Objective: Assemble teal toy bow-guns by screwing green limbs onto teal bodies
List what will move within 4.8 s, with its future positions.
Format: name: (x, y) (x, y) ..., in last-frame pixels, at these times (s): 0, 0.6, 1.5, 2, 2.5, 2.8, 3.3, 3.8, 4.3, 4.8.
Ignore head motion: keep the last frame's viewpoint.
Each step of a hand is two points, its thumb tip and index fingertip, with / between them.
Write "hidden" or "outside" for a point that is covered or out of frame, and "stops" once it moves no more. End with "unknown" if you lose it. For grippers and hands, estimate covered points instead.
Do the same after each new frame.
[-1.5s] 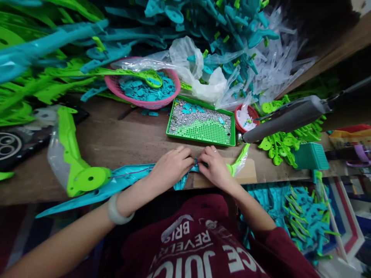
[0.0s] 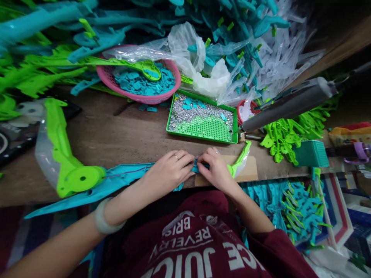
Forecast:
teal bow body with green limbs: (144, 171) (145, 172) (149, 172) (159, 169) (167, 166) (159, 166) (157, 167) (156, 169) (158, 167) (159, 168)
left hand: (193, 171)/(191, 169) (195, 174)/(193, 168) (192, 173)/(202, 169) (190, 174)/(199, 167) (192, 173)/(199, 166) (190, 172)/(198, 165) (196, 173)/(196, 167) (196, 173)/(195, 168) (202, 174)/(196, 169) (203, 173)/(196, 168)
right hand: (198, 162)/(197, 166) (202, 164)/(200, 166) (209, 180)/(206, 180) (211, 162)/(210, 163) (215, 167)/(210, 164) (213, 166)/(212, 170) (217, 174)/(213, 175) (214, 175)/(212, 176) (217, 176)/(212, 176) (216, 178)/(211, 178)

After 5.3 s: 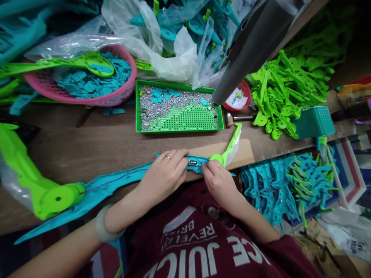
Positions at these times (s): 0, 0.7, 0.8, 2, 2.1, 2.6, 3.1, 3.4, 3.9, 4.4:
teal bow body with green limbs: (142, 171) (149, 167) (149, 167) (161, 169) (161, 167) (129, 176) (130, 174) (129, 175) (135, 172) (135, 172)
left hand: (186, 167)/(188, 165) (200, 171)/(197, 165) (200, 171)/(197, 166) (153, 188)/(156, 176) (162, 186)/(164, 174) (175, 178)/(173, 165) (176, 182)/(178, 171) (176, 178)/(175, 173) (176, 171)/(178, 165) (178, 171)/(179, 164)
right hand: (205, 172)/(201, 168) (202, 178)/(200, 173) (201, 178)/(200, 174) (202, 177)/(205, 166) (203, 179)/(205, 165) (180, 177)/(181, 162) (183, 176)/(180, 161) (183, 173)/(179, 163) stops

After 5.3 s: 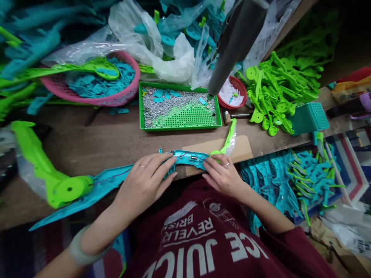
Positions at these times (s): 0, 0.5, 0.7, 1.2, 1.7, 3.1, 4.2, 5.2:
teal bow body with green limbs: (165, 155) (160, 161) (162, 159) (155, 163) (154, 163) (153, 164) (154, 163) (145, 165)
left hand: (173, 172)/(176, 160) (170, 178)/(170, 171) (173, 178)/(174, 173) (194, 167)/(194, 156) (195, 165)/(190, 152) (196, 163)/(196, 161) (194, 167)/(197, 161) (189, 166)/(189, 155)
right hand: (203, 174)/(202, 165) (200, 174)/(201, 161) (205, 174)/(205, 162) (204, 162)/(200, 156) (204, 162)/(201, 161) (207, 170)/(203, 162) (199, 172)/(198, 166) (206, 173)/(203, 166)

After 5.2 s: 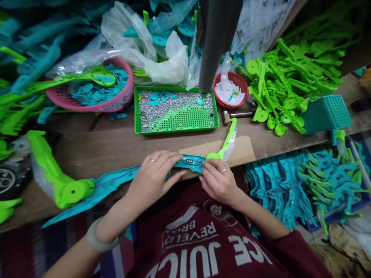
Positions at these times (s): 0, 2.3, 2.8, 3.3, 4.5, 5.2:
teal bow body with green limbs: (138, 171) (150, 172) stops
teal bow cover shell: hidden hidden (94, 148) (173, 143) (142, 169) (150, 168)
right hand: (201, 178)/(199, 171) (31, 200)/(36, 195) unknown

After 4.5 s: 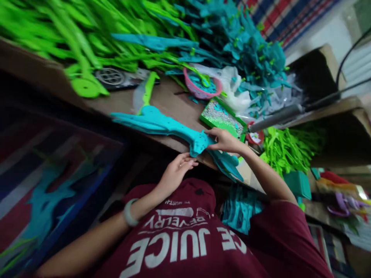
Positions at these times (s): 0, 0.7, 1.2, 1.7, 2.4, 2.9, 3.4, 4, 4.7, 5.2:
teal bow cover shell: (188, 136) (194, 139) (193, 141) (202, 141) stops
gray electric screwdriver: (278, 117) (278, 117) (278, 117) (278, 116) (256, 105) (254, 105) (252, 109) (250, 88) (245, 97) (250, 96)
left hand: (194, 160)/(195, 155) (198, 160)/(197, 155) (195, 164)/(199, 159) (209, 158)/(221, 154) (211, 159)/(217, 153) (211, 156)/(217, 154) (209, 157)/(213, 159) (210, 158)/(216, 157) (210, 155)/(217, 152) (211, 155)/(217, 151)
right hand: (207, 148)/(203, 134) (210, 148)/(209, 140) (211, 152)/(209, 143) (267, 123)/(265, 113) (237, 111)/(238, 110) (236, 110)/(239, 108) (231, 129)/(235, 121) (234, 108)/(232, 103) (225, 103)/(227, 100) (233, 101)/(234, 99)

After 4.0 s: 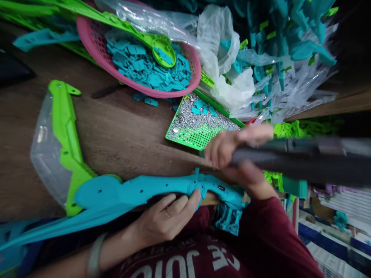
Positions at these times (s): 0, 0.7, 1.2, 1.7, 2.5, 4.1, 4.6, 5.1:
teal bow cover shell: (171, 185) (168, 184) (173, 183) (171, 184) (186, 187) (178, 182) (199, 179) (192, 181)
gray electric screwdriver: (296, 160) (254, 123) (276, 131) (318, 154) outside (282, 143) (272, 134) (270, 132)
left hand: (191, 212)/(200, 202) (190, 210)/(202, 195) (192, 207)/(201, 195) (192, 207)/(203, 198) (230, 145)/(230, 144) (225, 188)/(226, 191) (220, 198)/(230, 196) (221, 199)/(223, 192)
right hand: (226, 169)/(223, 146) (208, 126)/(211, 112) (223, 133)/(227, 114) unknown

